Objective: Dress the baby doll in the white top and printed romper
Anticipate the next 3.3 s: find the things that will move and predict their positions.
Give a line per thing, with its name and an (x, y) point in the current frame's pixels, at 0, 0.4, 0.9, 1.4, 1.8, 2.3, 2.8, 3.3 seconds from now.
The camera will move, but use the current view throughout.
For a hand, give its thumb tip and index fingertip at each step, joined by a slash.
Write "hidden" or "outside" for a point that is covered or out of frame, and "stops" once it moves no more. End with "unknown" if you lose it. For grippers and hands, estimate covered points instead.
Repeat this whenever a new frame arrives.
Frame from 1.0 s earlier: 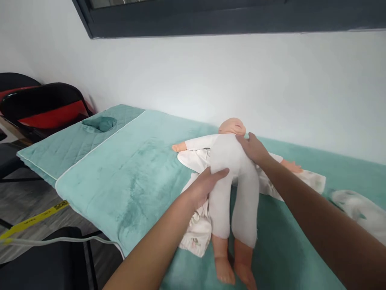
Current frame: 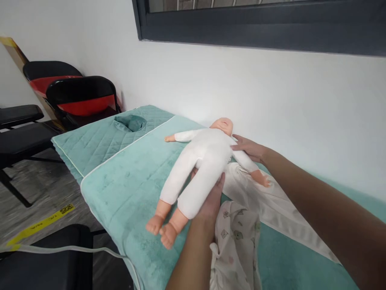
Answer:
baby doll: (208, 151) (197, 147) (196, 150) stops
cream romper with small brown print: (247, 213) (247, 213) (261, 215) outside hidden hidden hidden hidden
right hand: (230, 148)/(227, 135) (219, 145)/(221, 131) (272, 185)/(280, 192) outside unknown

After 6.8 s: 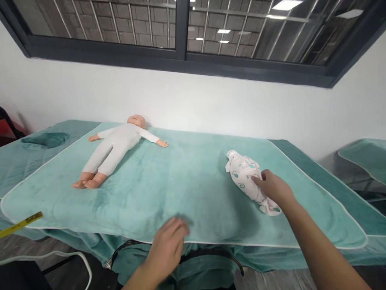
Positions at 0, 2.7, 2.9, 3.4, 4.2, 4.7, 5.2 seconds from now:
white long-sleeved baby top: (244, 172) (190, 189) (185, 192) (135, 216) (191, 181) (193, 174) (188, 187)
white pants with teal print: (262, 197) (267, 187) stops
left hand: (179, 236)/(189, 240) (173, 209)/(181, 202) (185, 221)/(179, 202) (129, 171)/(133, 176) (176, 152)/(180, 152) (150, 151)/(147, 150) (151, 156)/(147, 151)
right hand: (254, 178)/(262, 183) (197, 203)/(202, 210) (179, 191)/(185, 199) (213, 185)/(212, 177) (198, 157)/(207, 159) (222, 156)/(226, 155) (221, 157)/(217, 154)

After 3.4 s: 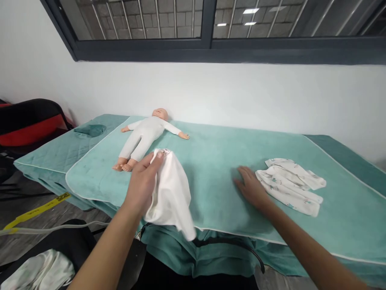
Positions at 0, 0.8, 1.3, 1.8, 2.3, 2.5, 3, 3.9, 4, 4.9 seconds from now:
white long-sleeved baby top: (170, 193) (221, 167) (221, 163) (213, 176) (206, 175) (206, 170) (207, 166) (205, 162) (204, 163) (202, 166)
left hand: (165, 153)/(166, 159) (206, 138)/(210, 139) (180, 138)/(177, 137) (179, 144)/(174, 139) (200, 164)/(199, 159) (198, 158)/(197, 149) (197, 153)/(196, 147) (199, 174)/(200, 167) (198, 178)/(199, 171) (171, 169)/(171, 170)
right hand: (237, 177)/(236, 170) (230, 145)/(238, 147) (253, 145)/(258, 144) (249, 148)/(245, 145) (207, 164)/(211, 157) (210, 159)/(215, 149) (211, 153)/(214, 147) (204, 175)/(207, 165) (205, 179)/(207, 169) (241, 170)/(241, 170)

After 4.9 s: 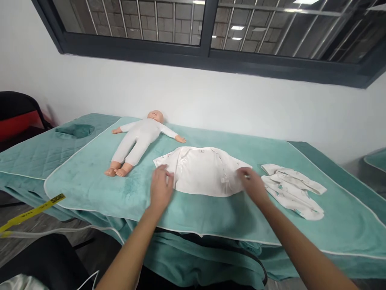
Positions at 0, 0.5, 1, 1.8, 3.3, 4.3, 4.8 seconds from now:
left hand: (171, 174)/(170, 175) (162, 158)/(161, 156) (157, 154)/(155, 146) (157, 154)/(158, 150) (156, 155)/(160, 154) stops
right hand: (239, 174)/(238, 174) (247, 167)/(251, 171) (255, 156)/(255, 157) (237, 158)/(234, 154) (177, 190)/(177, 181) (223, 193)/(214, 181) (248, 186)/(243, 187)

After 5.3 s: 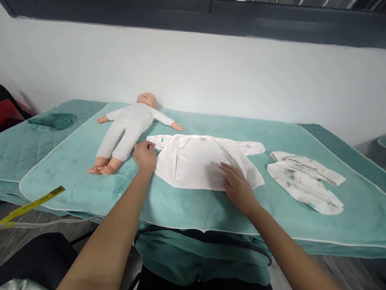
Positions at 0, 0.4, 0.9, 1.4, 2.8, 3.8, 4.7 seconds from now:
right hand: (225, 179)/(218, 168) (211, 152)/(216, 145) (208, 151)/(212, 143) (205, 148)/(211, 140) (176, 160)/(178, 149) (176, 172)/(179, 161) (175, 190)/(176, 179)

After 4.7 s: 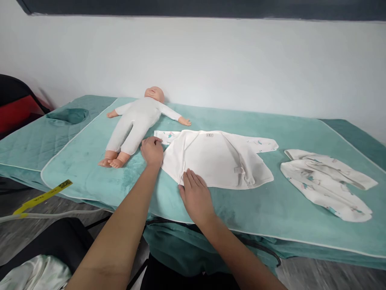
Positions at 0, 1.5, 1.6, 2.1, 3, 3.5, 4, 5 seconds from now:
right hand: (181, 186)/(183, 174) (187, 188)/(179, 185) (189, 188)/(179, 184) (215, 174)/(210, 167) (245, 176)/(244, 174) (243, 175)/(244, 173) (228, 168)/(230, 155) (256, 143)/(264, 140)

